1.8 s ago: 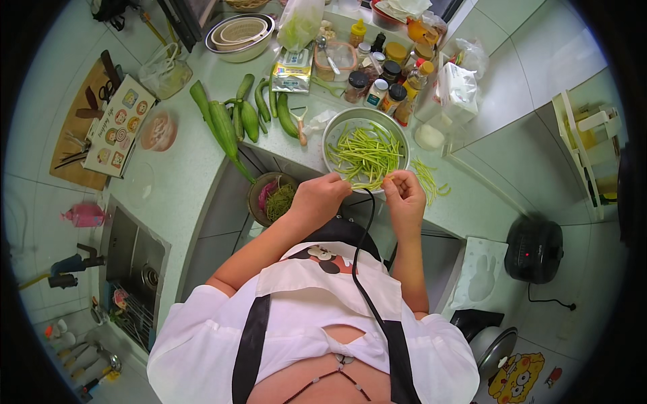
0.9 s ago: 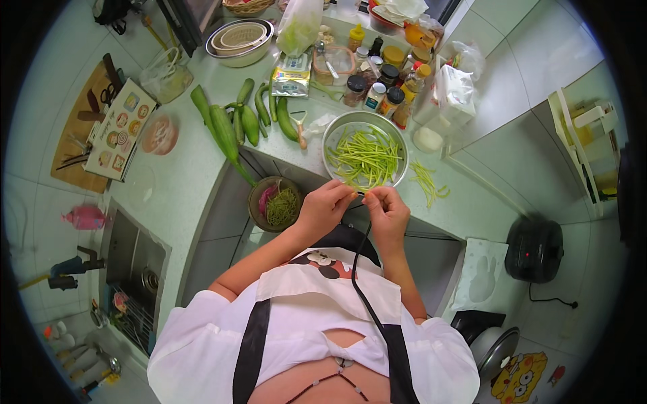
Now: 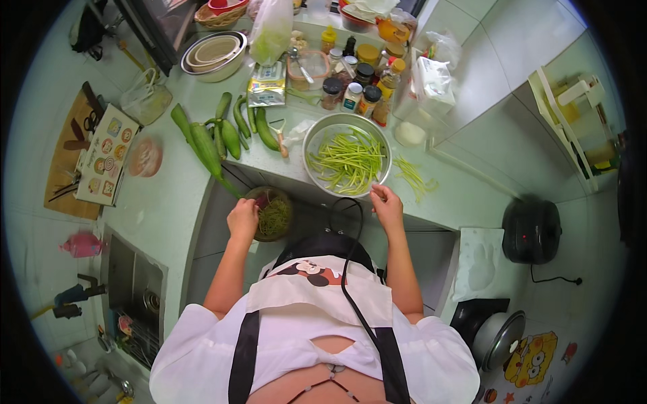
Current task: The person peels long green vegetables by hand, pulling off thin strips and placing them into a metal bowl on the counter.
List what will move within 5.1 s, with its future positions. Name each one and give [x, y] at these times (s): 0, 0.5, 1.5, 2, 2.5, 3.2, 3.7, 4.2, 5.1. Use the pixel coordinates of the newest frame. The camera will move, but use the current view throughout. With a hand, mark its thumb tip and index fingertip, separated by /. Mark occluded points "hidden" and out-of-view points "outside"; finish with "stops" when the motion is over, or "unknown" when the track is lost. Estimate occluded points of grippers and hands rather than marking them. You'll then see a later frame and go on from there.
thin green vegetable stem: [431, 186] [431, 186] [426, 184] [392, 175] [286, 198] [243, 208] [250, 203] [259, 206] [290, 192]
left hand: [256, 207]/[254, 204] [268, 195]/[265, 193] [333, 194]/[331, 189] [325, 197]/[325, 192] [261, 198]/[262, 193] [238, 205]/[238, 195] [257, 202]/[254, 196] [260, 208]/[265, 205] [248, 205]/[246, 202]
right hand: [371, 193]/[373, 186] [403, 203]/[405, 198] [424, 188]/[427, 188] [389, 179]/[390, 180] [301, 194]/[303, 190] [268, 202]/[271, 200] [276, 207]/[277, 194] [288, 194]/[294, 193] [303, 194]/[301, 189]

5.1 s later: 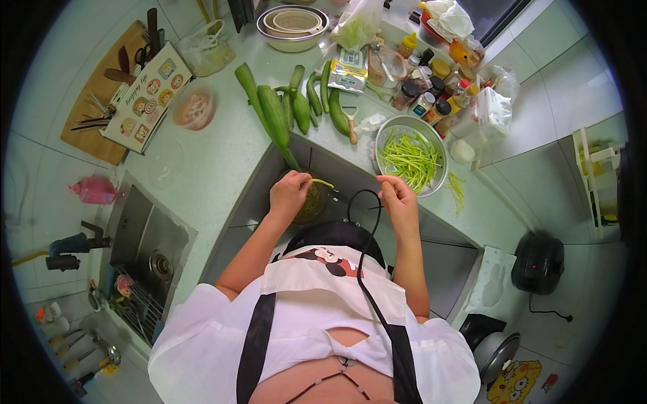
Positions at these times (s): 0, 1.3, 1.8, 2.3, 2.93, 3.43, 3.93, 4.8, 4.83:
long green vegetable stem: [457, 191] [457, 191] [457, 191] [455, 186] [481, 169] [447, 194] [399, 248] [331, 280] [330, 280]
left hand: [311, 182]/[309, 179] [350, 175]/[348, 172] [378, 181]/[376, 178] [384, 189]/[382, 185] [396, 194]/[394, 190] [399, 197]/[402, 178] [355, 225]/[357, 215] [329, 241]/[322, 223] [330, 240]/[323, 225]
right hand: [383, 183]/[378, 177] [431, 201]/[427, 197] [447, 206]/[450, 204] [453, 193]/[455, 192] [485, 183]/[486, 184] [463, 207]/[465, 205] [426, 244]/[429, 243] [374, 270]/[379, 271] [374, 270]/[379, 270]

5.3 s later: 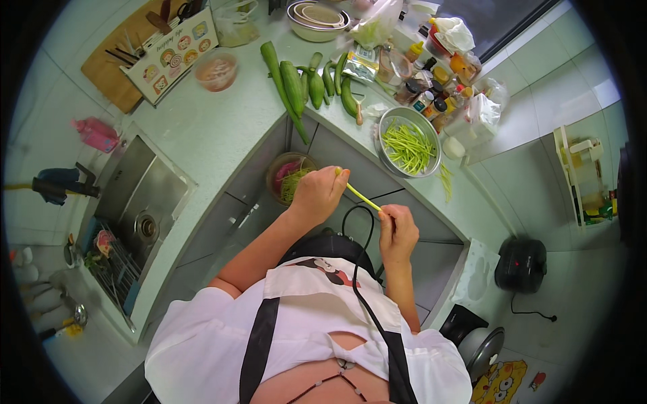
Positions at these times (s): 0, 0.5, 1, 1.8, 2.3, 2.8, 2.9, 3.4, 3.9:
long green vegetable stem: [359, 193] [377, 165] [388, 151] [374, 144] [369, 141] [389, 141] [400, 145] [411, 138] [394, 141]
thin strip of green peel: hidden hidden hidden hidden hidden [367, 152] [364, 153] [324, 155] hidden
left hand: [348, 173]/[339, 182] [352, 154]/[353, 136] [384, 147]/[374, 141] [367, 134]/[354, 144] [357, 138]/[356, 135] [351, 156]/[350, 154] [343, 158]/[344, 156] [316, 157]/[316, 152] [371, 151]/[371, 143]
right hand: [380, 211]/[386, 210] [399, 177]/[402, 178] [399, 169]/[404, 167] [383, 154]/[388, 154] [373, 157]/[376, 150] [388, 144]/[385, 146] [403, 140]/[398, 140] [411, 141]/[407, 137] [391, 146]/[391, 142]

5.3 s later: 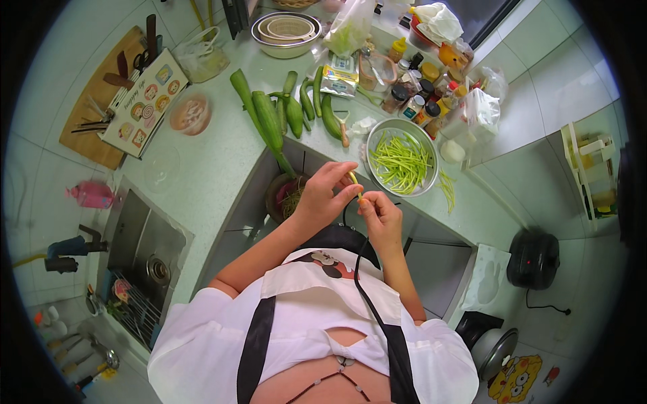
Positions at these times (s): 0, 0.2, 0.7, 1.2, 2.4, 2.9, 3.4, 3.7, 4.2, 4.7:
long green vegetable stem: [357, 187] [357, 189] [355, 197] [362, 188] [410, 192] hidden hidden hidden hidden hidden
thin green vegetable stem: hidden hidden hidden hidden [448, 177] [448, 177] [441, 178] [446, 184] [407, 182] [377, 164]
left hand: [356, 188]/[356, 166] [355, 186]/[356, 169] [353, 186]/[353, 179] [349, 189]/[352, 186] [324, 181]/[317, 180] [381, 181]/[374, 179] [395, 194]/[390, 193] [399, 193]/[397, 186] [379, 186]/[386, 176] [362, 167]/[359, 158]
right hand: [362, 199]/[362, 200] [360, 200]/[361, 201] [361, 202]/[364, 201] [371, 195]/[374, 197] [413, 200]/[414, 203] [424, 187]/[425, 184] [444, 183]/[445, 179] [451, 184]/[451, 182] [413, 185]/[414, 181] [388, 176]/[390, 173]

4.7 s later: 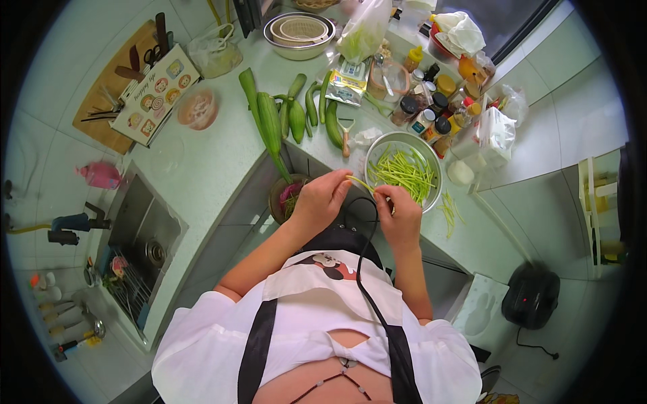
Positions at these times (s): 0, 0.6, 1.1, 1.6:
thin green vegetable stem: [362, 183] [349, 187] [348, 195] [341, 202]
left hand: [349, 183]/[348, 173] [344, 181]/[340, 186] [345, 195]/[335, 197] [343, 213]/[332, 209]
right hand: [377, 196]/[379, 192] [361, 192]/[364, 190] [355, 202]/[358, 198] [356, 201]/[357, 196]

